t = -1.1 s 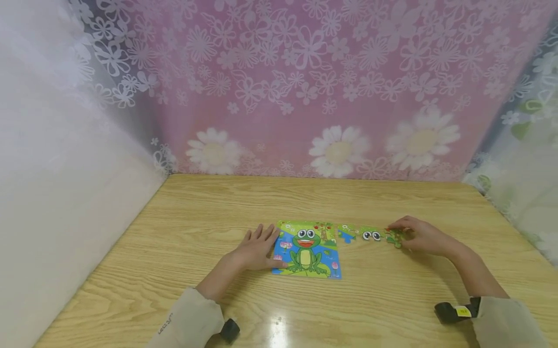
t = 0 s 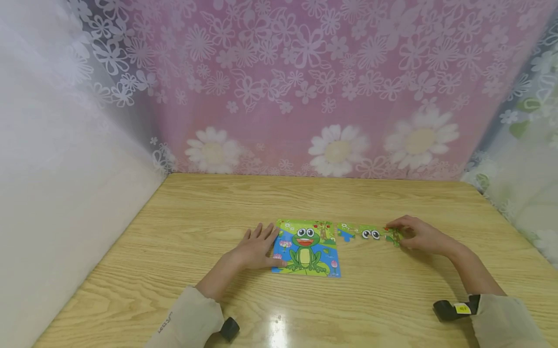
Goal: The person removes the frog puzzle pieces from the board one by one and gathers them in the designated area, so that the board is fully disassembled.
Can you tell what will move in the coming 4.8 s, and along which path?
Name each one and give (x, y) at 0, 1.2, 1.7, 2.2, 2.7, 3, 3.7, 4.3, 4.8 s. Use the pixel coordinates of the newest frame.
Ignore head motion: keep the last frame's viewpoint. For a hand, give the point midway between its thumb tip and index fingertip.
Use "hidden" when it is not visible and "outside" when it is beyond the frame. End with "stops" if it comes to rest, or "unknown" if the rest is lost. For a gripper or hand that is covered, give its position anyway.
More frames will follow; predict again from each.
blue lotus edge puzzle piece: (286, 244) (286, 244) (286, 244) (286, 244) (287, 244) (287, 243) (287, 243) (289, 241) (303, 241)
right hand: (395, 234) (315, 238) (296, 243) (295, 244) (296, 241) (297, 240) (297, 240) (298, 239) (313, 237)

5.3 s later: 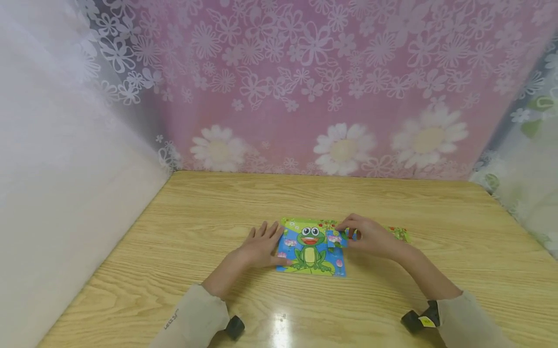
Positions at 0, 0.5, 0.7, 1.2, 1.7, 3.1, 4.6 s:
blue lotus edge puzzle piece: (337, 239) (353, 245) (355, 248) (354, 250) (355, 251) (355, 251) hidden
right hand: (346, 236) (363, 243) (365, 245) (366, 249) (366, 248) (364, 245) (315, 243)

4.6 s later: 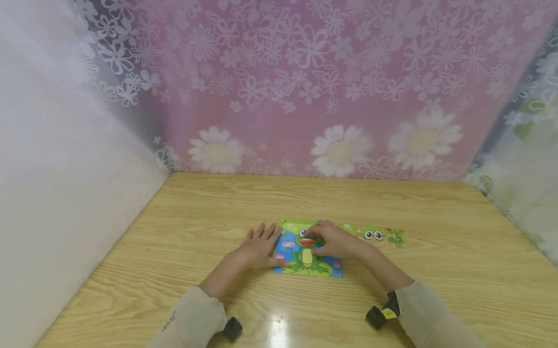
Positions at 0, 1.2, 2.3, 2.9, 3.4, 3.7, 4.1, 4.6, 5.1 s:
frog mouth puzzle piece: (307, 245) (307, 244) (309, 241) (334, 238) (361, 241) (374, 245) (378, 250) stops
right hand: (312, 244) (314, 240) (314, 241) (340, 237) (368, 240) (381, 244) (385, 250) stops

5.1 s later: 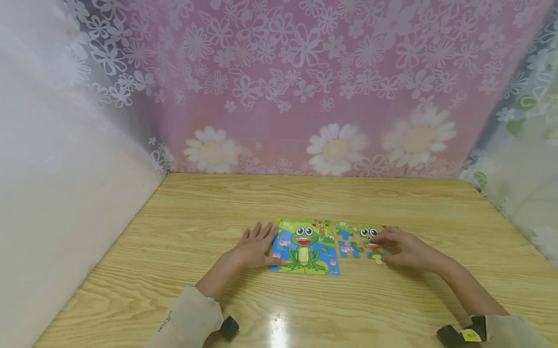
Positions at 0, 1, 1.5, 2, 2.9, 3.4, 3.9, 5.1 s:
right hand: (380, 250) (380, 250) (380, 250) (379, 249) (329, 244) (326, 244) (325, 244) (338, 236)

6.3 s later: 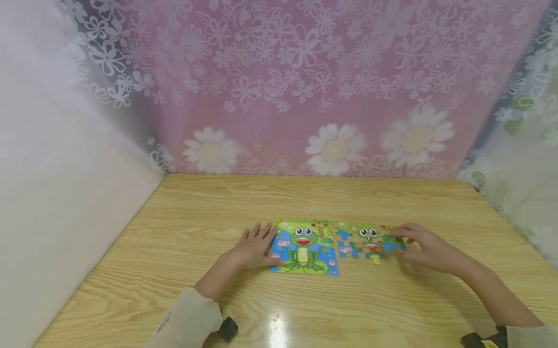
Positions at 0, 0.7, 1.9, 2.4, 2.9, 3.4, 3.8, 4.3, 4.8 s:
blue and green edge puzzle piece: (393, 243) (398, 250) stops
right hand: (397, 244) (403, 251) (402, 253) (402, 253) (402, 254) (402, 250) (378, 243) (328, 242) (298, 248)

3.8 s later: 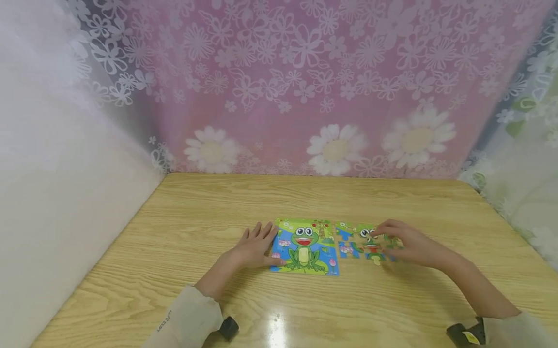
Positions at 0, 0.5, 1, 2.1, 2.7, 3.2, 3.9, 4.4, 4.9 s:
lotus and lily pad corner puzzle piece: (283, 262) (283, 262) (283, 262) (283, 259) (285, 257) (285, 255) (303, 255) (337, 257) (353, 264)
right hand: (379, 243) (329, 243) (298, 248) (293, 254) (293, 252) (294, 250) (314, 247) (343, 251) (360, 258)

